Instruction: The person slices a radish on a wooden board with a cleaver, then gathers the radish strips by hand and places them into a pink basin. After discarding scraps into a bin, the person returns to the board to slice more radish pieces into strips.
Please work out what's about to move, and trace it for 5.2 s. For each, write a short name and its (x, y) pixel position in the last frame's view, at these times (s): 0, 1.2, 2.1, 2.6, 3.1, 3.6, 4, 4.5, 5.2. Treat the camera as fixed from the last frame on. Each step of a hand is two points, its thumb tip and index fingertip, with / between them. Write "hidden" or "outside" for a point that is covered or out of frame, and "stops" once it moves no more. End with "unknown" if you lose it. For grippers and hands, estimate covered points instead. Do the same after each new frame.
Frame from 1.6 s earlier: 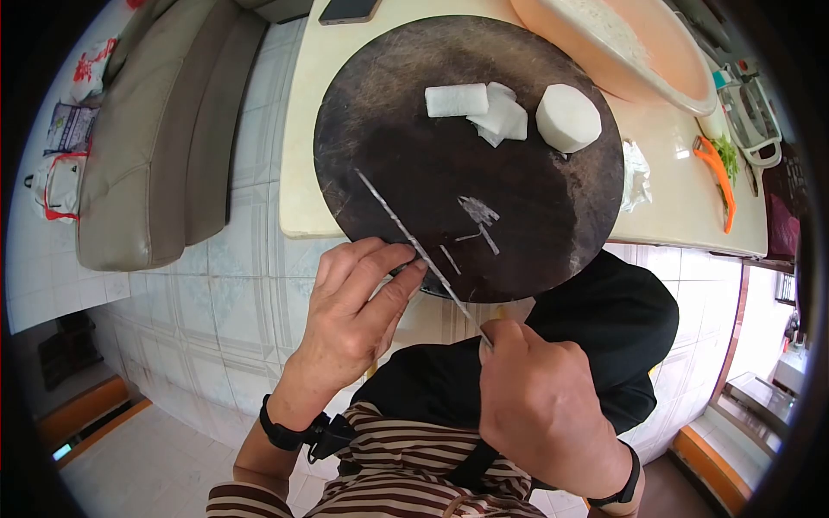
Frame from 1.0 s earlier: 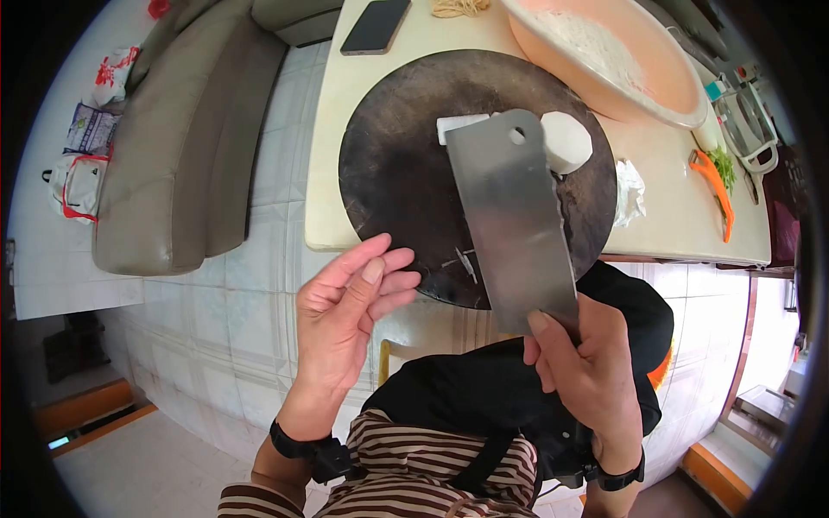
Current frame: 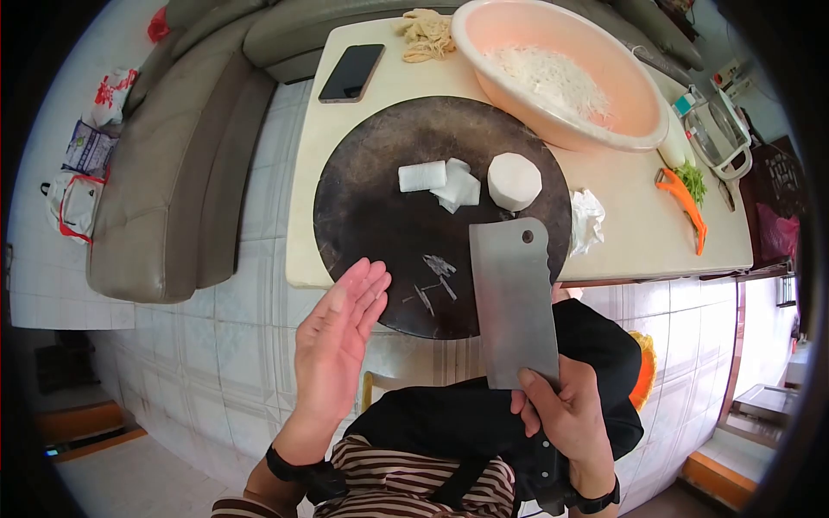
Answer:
steel cleaver: (516, 308) (452, 347) (494, 331) (511, 339) (494, 356) (501, 368) (595, 307) (663, 119) (651, 143)
bunch of thin radish strips: (437, 277) (418, 294) (457, 282) (479, 282) (459, 304) (463, 311) (565, 238) (597, 166) (621, 88)
left hand: (336, 290)/(369, 260) (304, 336)/(365, 241) (324, 288)/(434, 261) (327, 273)/(439, 251) (325, 274)/(449, 235) (332, 260)/(461, 235) (333, 244)/(391, 214) (410, 263)/(409, 226) (636, 191)/(639, 121)
right hand: (524, 373)/(517, 385) (469, 404)/(464, 422) (500, 397)/(498, 419) (518, 410)/(512, 430) (508, 427)/(509, 448) (522, 439)/(515, 454) (603, 383)/(588, 393) (674, 198)/(677, 209) (653, 206)/(642, 224)

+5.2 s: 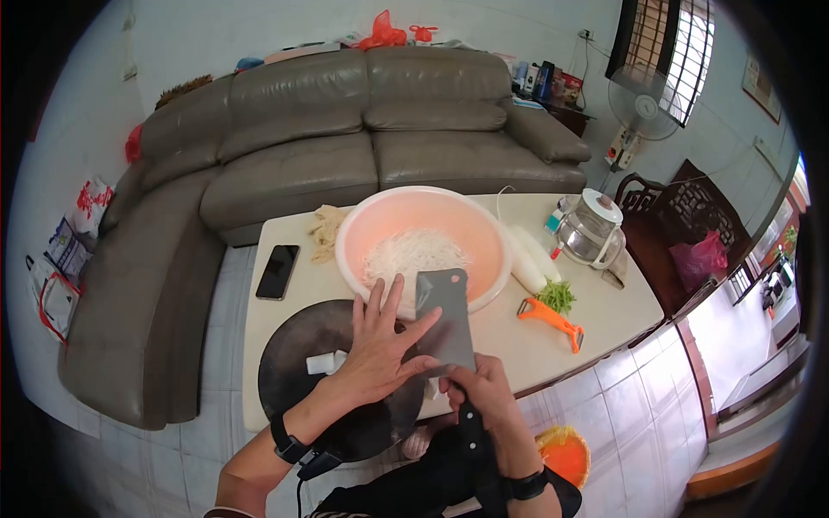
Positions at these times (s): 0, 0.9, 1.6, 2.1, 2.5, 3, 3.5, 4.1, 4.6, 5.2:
steel cleaver: (446, 324) (460, 331) (483, 369) (493, 376) (486, 376) (484, 374) (484, 375) (481, 391) (478, 407) (481, 421)
rectangular stack of radish slices: (321, 364) (321, 364) hidden hidden hidden hidden hidden (323, 359) (324, 383) (306, 382)
small bunch of thin radish slices: (342, 359) (342, 359) (342, 359) (342, 359) (342, 359) (342, 359) (342, 359) (342, 359) (327, 386) (308, 387)
left hand: (433, 360)/(435, 312) (432, 327)/(415, 280) (394, 327)/(395, 304) (374, 291)/(376, 278) (388, 317)/(394, 303) (385, 297)/(389, 289) (390, 300)/(399, 283) (343, 383)/(339, 349) (325, 397)/(333, 376) (305, 396)/(315, 369)
right hand: (450, 366)/(444, 378) (468, 377)/(462, 384) (483, 416)/(476, 422) (482, 423)/(475, 427) (476, 425)/(469, 427) (474, 425)/(467, 426) (476, 425)/(468, 426) (472, 441)/(464, 444) (465, 459)/(455, 461) (465, 468)/(455, 475)

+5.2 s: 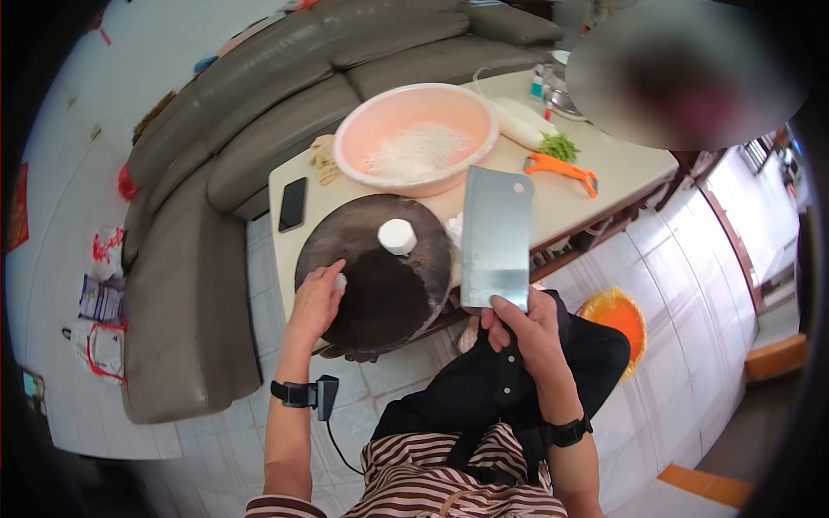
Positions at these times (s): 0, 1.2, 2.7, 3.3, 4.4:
steel cleaver: (497, 241) (557, 266) (502, 244) (481, 249) (393, 243)
rectangular stack of radish slices: (338, 282) (330, 267) hidden (331, 271) (336, 268)
small bunch of thin radish slices: (339, 284) (330, 269) hidden (330, 272) hidden
left hand: (338, 292)/(340, 261) (326, 276)/(330, 250) unknown
right hand: (497, 298)/(491, 311) (540, 313)/(533, 320) (487, 301)/(490, 293) (470, 311)/(473, 295) (403, 325)/(394, 319)

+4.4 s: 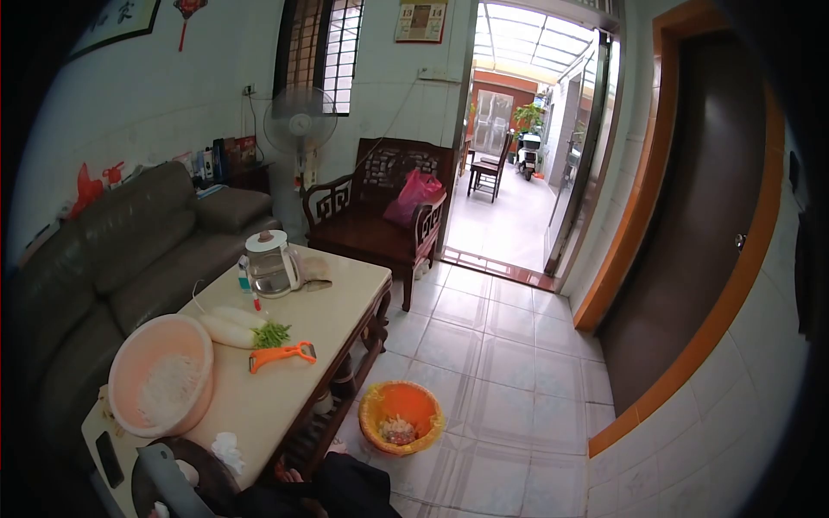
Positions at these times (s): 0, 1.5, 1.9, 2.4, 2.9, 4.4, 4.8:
steel cleaver: (171, 483) (180, 499) (178, 491) outside outside outside outside
left hand: outside/(153, 513) outside outside outside outside outside outside

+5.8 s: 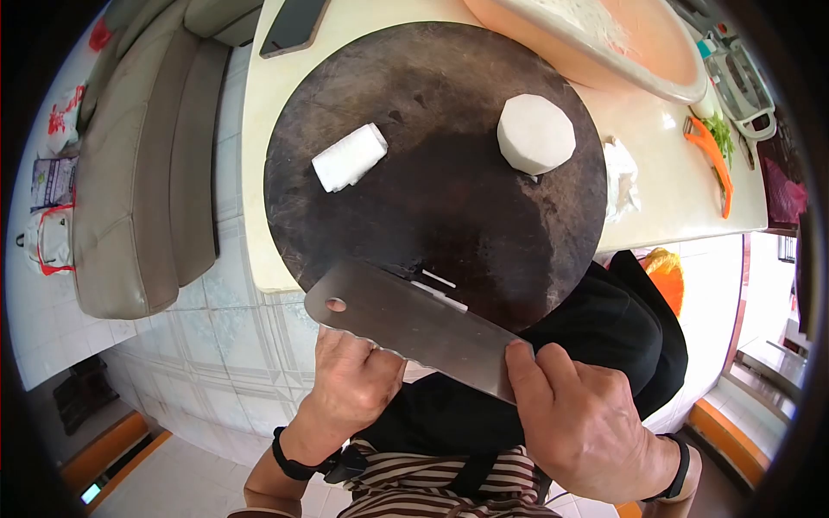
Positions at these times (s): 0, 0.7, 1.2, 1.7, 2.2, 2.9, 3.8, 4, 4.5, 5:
steel cleaver: (414, 328) (400, 323) (402, 324) (401, 323) (400, 309) (394, 331) (393, 310) (399, 334) (395, 330) (391, 327)
small bunch of thin radish slices: (439, 297) (435, 295) (438, 301) (440, 303) (442, 292) (436, 307) (432, 294) (431, 310) stops
right hand: (525, 395)/(517, 347) (510, 388)/(503, 342) (517, 393)/(508, 353) (519, 394)/(509, 357) (513, 381)/(505, 350) (511, 405)/(512, 376) (503, 381)/(496, 357) (512, 398)/(502, 367) (515, 397)/(504, 369) (509, 404)/(503, 372)

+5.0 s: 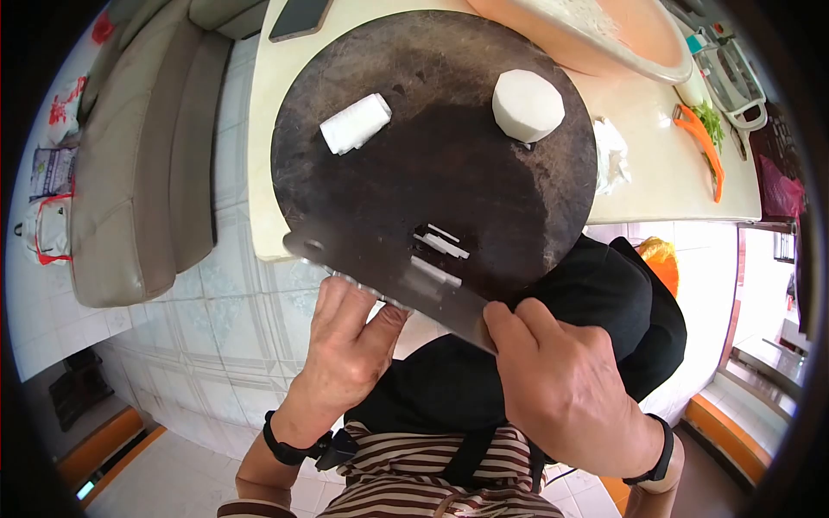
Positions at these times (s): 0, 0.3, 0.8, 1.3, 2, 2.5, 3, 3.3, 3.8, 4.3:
steel cleaver: (391, 280) (391, 286) (394, 290) (394, 293) (375, 279) (379, 283) (400, 308) (407, 321) (386, 304) (392, 314)
small bunch of thin radish slices: (435, 272) (432, 274) (436, 278) (435, 281) (419, 273) (423, 280) (442, 294) (442, 298) (428, 286) (430, 293)
left hand: (395, 314)/(400, 300) (396, 315)/(399, 302) (395, 318)/(398, 301) (394, 316)/(398, 302) (395, 319)/(400, 303) (396, 321)/(398, 303) (397, 342)/(397, 328) (411, 351)/(413, 334) (407, 353)/(412, 331) (403, 359)/(407, 338)
right hand: (511, 360)/(504, 324) (509, 351)/(494, 317) (513, 356)/(498, 326) (510, 375)/(508, 338) (500, 347)/(485, 313) (503, 365)/(496, 336) (516, 382)/(513, 343) (517, 388)/(512, 343) (505, 367)/(491, 328) (508, 377)/(492, 337)

